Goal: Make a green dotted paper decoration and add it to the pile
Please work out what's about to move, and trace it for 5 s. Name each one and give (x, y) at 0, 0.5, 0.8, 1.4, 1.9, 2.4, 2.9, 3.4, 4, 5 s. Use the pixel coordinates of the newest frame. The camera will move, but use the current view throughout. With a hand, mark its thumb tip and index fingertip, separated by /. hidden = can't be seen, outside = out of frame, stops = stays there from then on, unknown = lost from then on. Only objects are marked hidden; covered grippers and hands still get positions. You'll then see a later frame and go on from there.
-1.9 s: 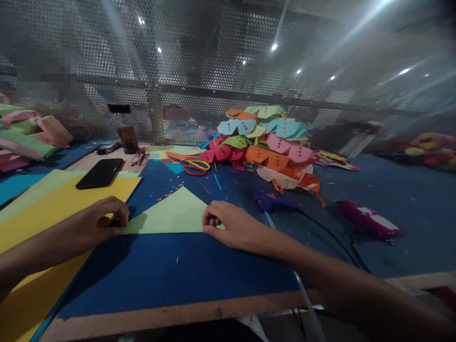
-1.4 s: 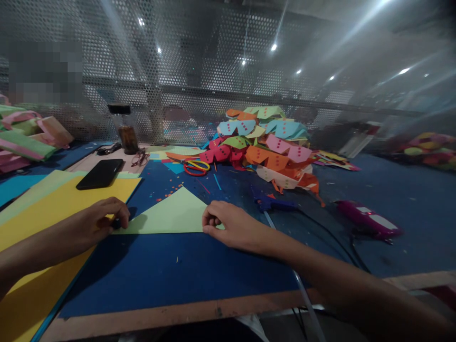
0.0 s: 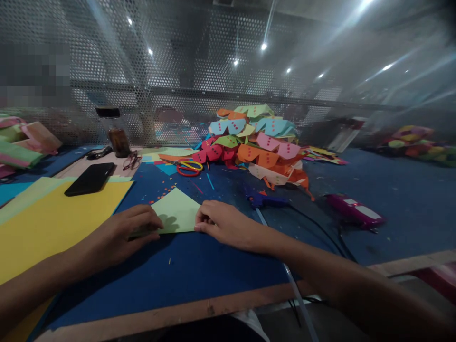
left hand: (156, 230)/(159, 232) (156, 228)/(161, 230) (156, 231)/(157, 236) (155, 229)/(151, 236) (150, 228)/(146, 235) (139, 229)/(135, 236) (130, 228)/(126, 235) (127, 227)/(120, 236) stops
right hand: (195, 228)/(199, 227) (193, 233)/(194, 227) (195, 233)/(196, 232) (197, 230)/(197, 230) (204, 229)/(203, 231) (212, 227)/(212, 230) (216, 226)/(216, 228) (219, 225)/(219, 228) stops

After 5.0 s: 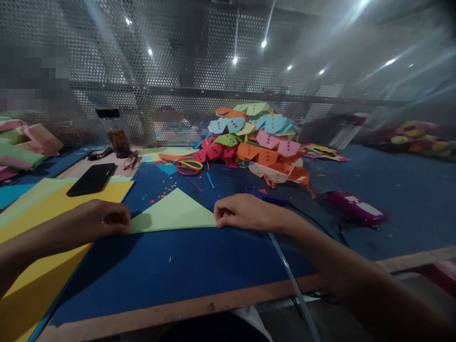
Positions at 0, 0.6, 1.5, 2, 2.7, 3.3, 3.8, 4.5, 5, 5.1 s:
left hand: (130, 227)/(122, 233) (125, 227)/(117, 234) (165, 228)/(161, 233) (167, 226)/(161, 232) (168, 224)/(162, 230) (166, 224)/(163, 227) (160, 226)/(154, 228) (149, 229)/(142, 231) (145, 228)/(135, 232) (145, 227)/(135, 232)
right hand: (219, 225)/(220, 224) (220, 224)/(219, 224) (219, 224)/(220, 225) (208, 232)/(210, 229) (202, 225)/(204, 223) (202, 225)/(204, 223) (202, 226)/(205, 223) (207, 224)/(208, 222) stops

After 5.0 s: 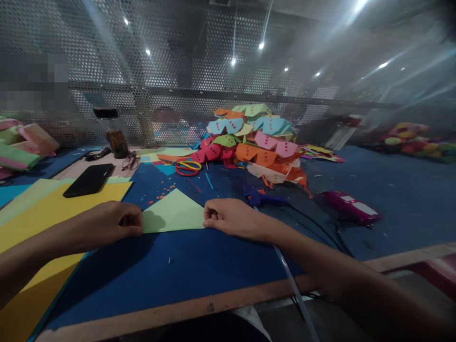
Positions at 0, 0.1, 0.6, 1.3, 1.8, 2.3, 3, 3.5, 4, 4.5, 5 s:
left hand: (144, 229)/(134, 233) (144, 228)/(134, 233) (140, 230)/(134, 231) (125, 231)/(119, 235) (124, 231)/(120, 234) (123, 230)/(118, 234) (125, 228)/(119, 228) (125, 228)/(127, 230) (163, 226)/(155, 232) stops
right hand: (206, 224)/(208, 224) (206, 224)/(208, 223) (207, 225)/(208, 224) (212, 224)/(214, 222) (225, 222)/(219, 224) (229, 222)/(222, 222) (229, 222)/(223, 222) (229, 223)/(222, 221) (231, 222)/(223, 222) (188, 228)/(191, 225) (190, 228)/(193, 225)

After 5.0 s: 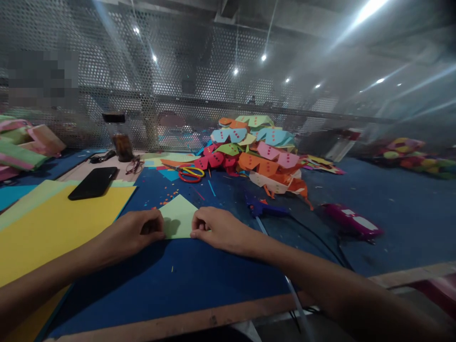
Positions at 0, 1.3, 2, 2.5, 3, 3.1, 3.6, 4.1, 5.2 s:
left hand: (166, 231)/(159, 235) (159, 234)/(163, 240) (148, 235)/(169, 239) (147, 236)/(169, 240) (147, 239)/(169, 241) (146, 238)/(169, 241) (149, 236)/(170, 239) (148, 229)/(167, 236) (132, 220)/(129, 239)
right hand: (192, 236)/(196, 233) (204, 231)/(199, 234) (207, 229)/(200, 233) (206, 229)/(201, 233) (206, 229)/(200, 232) (206, 229)/(200, 232) (206, 229)/(201, 232) (208, 231)/(199, 234) (212, 230)/(200, 233)

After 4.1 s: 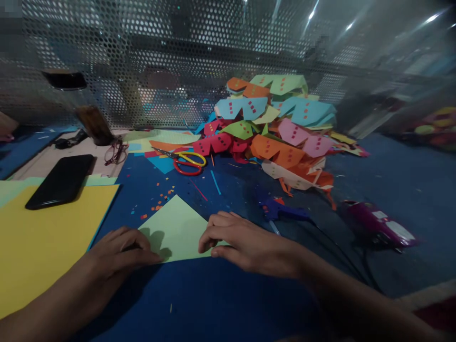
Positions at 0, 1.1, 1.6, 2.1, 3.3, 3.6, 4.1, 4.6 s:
left hand: (137, 254)/(161, 260) (113, 244)/(114, 263) unknown
right hand: (213, 251)/(202, 255) (218, 251)/(203, 254) (223, 254)/(205, 255) (214, 257)/(205, 254) (198, 252)/(201, 252) (197, 262)/(199, 259) (194, 262)/(198, 254) (195, 252)/(200, 249)

